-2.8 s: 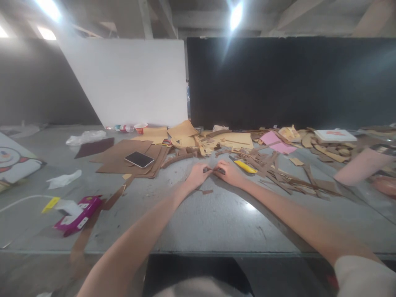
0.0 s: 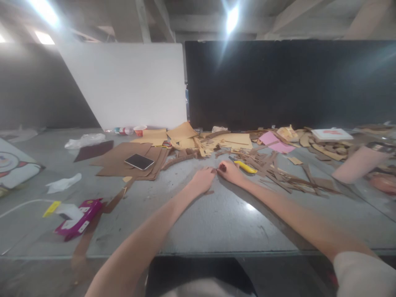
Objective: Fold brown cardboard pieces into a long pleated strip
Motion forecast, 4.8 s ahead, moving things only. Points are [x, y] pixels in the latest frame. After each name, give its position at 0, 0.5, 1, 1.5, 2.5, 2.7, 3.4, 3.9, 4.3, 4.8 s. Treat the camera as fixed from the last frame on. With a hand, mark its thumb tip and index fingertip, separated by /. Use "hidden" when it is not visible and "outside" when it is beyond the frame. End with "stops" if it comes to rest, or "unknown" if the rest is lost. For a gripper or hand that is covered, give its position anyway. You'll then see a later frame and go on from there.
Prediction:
left hand: [212, 182]/[215, 176] [209, 177]/[213, 174] [209, 177]/[213, 176] [209, 176]/[214, 175] [211, 171]/[214, 173] [212, 172]/[213, 174] [212, 173]/[213, 176] stops
right hand: [218, 170]/[220, 170] [214, 174]/[218, 179] [215, 171]/[216, 177] [220, 168]/[217, 171] [216, 169]/[218, 171] [216, 170]/[217, 172] [215, 172]/[217, 174] stops

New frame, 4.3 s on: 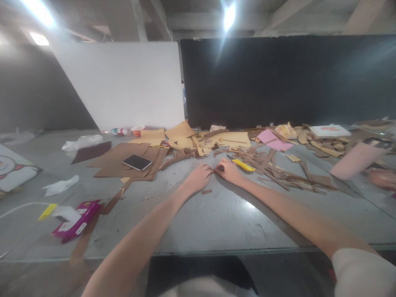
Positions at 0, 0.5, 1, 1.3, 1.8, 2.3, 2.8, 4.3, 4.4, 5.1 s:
left hand: [210, 175]/[215, 174] [209, 175]/[214, 175] [209, 175]/[214, 174] [209, 174]/[214, 174] [208, 174]/[213, 172] [213, 168]/[213, 174] [214, 171]/[214, 177] [210, 166]/[211, 171] [208, 164]/[211, 169] [208, 162]/[209, 167]
right hand: [215, 170]/[217, 171] [216, 171]/[217, 174] [221, 173]/[217, 176] [215, 174]/[217, 174] [214, 172]/[217, 174] [215, 167]/[216, 171] [213, 167]/[216, 175] [215, 167]/[211, 168] stops

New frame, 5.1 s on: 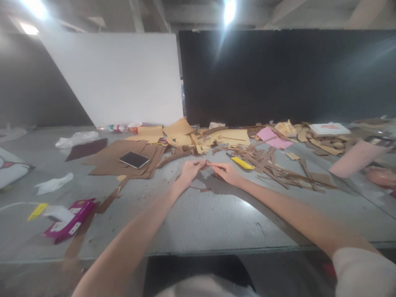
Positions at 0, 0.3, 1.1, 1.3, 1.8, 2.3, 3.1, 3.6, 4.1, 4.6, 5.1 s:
long pleated brown cardboard strip: [171, 157] [171, 157] [171, 157] [171, 157] [171, 157] [171, 157] [173, 157] [188, 162] [188, 166] stops
small folded brown cardboard piece: [207, 164] [210, 163] [209, 168] [210, 167] [209, 166] [210, 167] [216, 164] stops
left hand: [207, 160]/[207, 165] [206, 161]/[207, 166] [211, 165]/[209, 172] [211, 165]/[211, 171] [212, 166]/[210, 173] [212, 169]/[211, 175] [180, 160]/[183, 153] [198, 170]/[206, 164] [205, 169]/[207, 169] stops
right hand: [213, 167]/[207, 167] [216, 162]/[212, 165] [210, 168]/[214, 175] [211, 167]/[214, 173] [211, 165]/[216, 173] [211, 166]/[214, 172] [213, 164]/[214, 167] [216, 161]/[216, 163] stops

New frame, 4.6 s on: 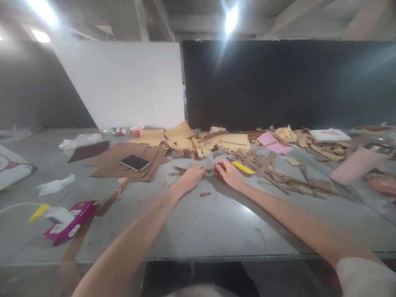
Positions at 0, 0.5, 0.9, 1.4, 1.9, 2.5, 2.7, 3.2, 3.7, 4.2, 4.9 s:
left hand: [206, 172]/[207, 173] [206, 172]/[208, 173] [206, 173]/[208, 174] [207, 173]/[212, 171] [207, 172]/[211, 171] [208, 171]/[212, 168] [209, 172]/[212, 169] [208, 171]/[211, 165] [205, 166]/[209, 163] [209, 168]/[211, 166] [209, 170]/[211, 166]

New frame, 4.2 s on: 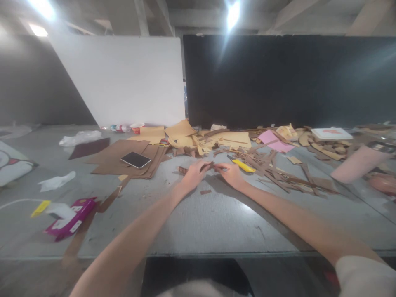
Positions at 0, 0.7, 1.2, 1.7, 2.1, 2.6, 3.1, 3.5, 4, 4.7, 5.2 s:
left hand: [209, 166]/[212, 164] [209, 168]/[212, 164] [209, 169]/[209, 168] [211, 171]/[211, 172] [212, 173]/[212, 173] [212, 171]/[212, 171] [211, 171]/[212, 171] [211, 172]/[212, 171] [207, 171]/[209, 170] [204, 168]/[210, 164] [206, 168]/[212, 165]

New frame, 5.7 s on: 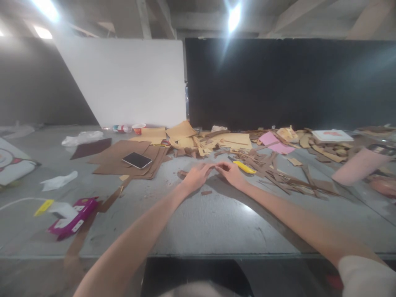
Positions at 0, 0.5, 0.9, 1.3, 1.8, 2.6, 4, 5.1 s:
long pleated brown cardboard strip: [189, 173] [189, 173] [189, 173] [190, 173] [190, 173] [168, 172] [179, 170] [180, 170]
left hand: [211, 170]/[215, 166] [211, 170]/[215, 166] [211, 171]/[216, 167] [212, 170]/[217, 166] [211, 171]/[216, 167] [188, 159]/[188, 158] [203, 166]/[207, 167] [210, 169]/[210, 167]

